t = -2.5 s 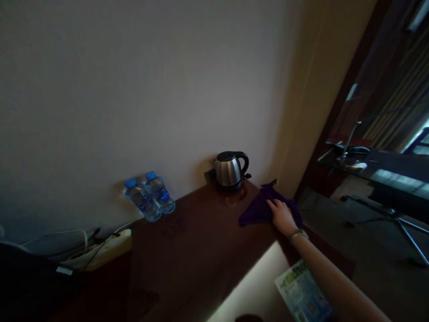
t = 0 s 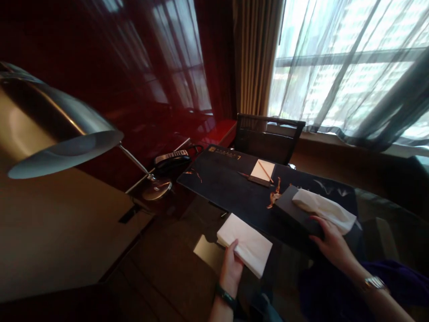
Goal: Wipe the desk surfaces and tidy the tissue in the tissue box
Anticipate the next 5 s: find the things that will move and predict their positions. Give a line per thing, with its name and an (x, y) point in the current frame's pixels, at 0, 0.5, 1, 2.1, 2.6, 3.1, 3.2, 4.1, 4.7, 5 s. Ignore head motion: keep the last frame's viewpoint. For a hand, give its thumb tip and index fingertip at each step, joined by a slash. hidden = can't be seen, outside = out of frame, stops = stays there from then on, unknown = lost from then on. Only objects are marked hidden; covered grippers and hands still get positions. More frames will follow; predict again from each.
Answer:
dark tissue box: (312, 224) (238, 240) (223, 239) (233, 246) (233, 243) (238, 261) stops
white tissue sheet: (324, 210) (254, 234) (259, 238) (258, 246) (253, 246) (255, 231) (257, 231) (240, 246) (231, 241) (240, 246)
right hand: (314, 233)/(312, 219) (253, 266)/(248, 244) (248, 263)/(254, 245) (265, 278)/(255, 251) (278, 259)/(275, 243) (268, 216)/(272, 225) (265, 225)/(268, 233) (240, 258)/(243, 240) (253, 245)/(247, 249) (263, 258)/(259, 258)

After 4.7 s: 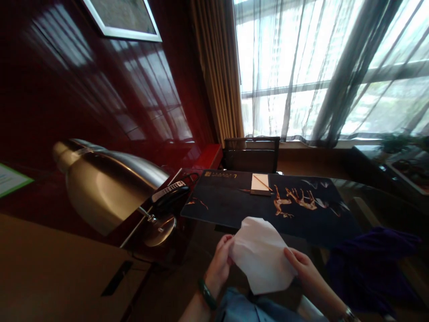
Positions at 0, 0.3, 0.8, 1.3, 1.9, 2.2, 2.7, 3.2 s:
dark tissue box: (295, 250) (295, 250) (295, 250) (295, 250) (295, 250) (295, 250) (271, 246) (287, 240)
white tissue sheet: (261, 255) (271, 256) (262, 242) (284, 279) (271, 252) (275, 253) (252, 253) (257, 251)
left hand: (237, 241)/(232, 241) (244, 238)/(238, 235) (256, 228)/(255, 217) (284, 278)/(282, 278) (257, 267)/(259, 247) (269, 253)/(270, 259) (231, 245)/(221, 233) unknown
right hand: (284, 249)/(277, 257) (295, 259)/(290, 263) (267, 260)/(268, 251) (280, 260)/(281, 274) (280, 270)/(268, 265) (290, 262)/(281, 257) (282, 262)/(282, 248) (291, 258)/(284, 253)

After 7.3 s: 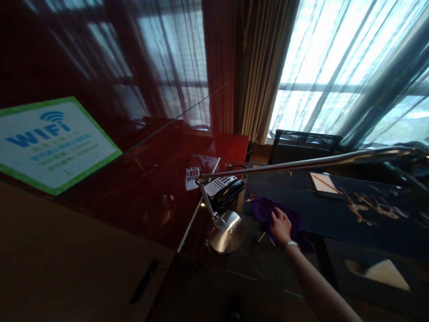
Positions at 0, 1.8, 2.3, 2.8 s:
purple cloth: (278, 222) outside outside (397, 186)
right hand: (272, 229)/(269, 218) outside outside (395, 189)/(383, 184)

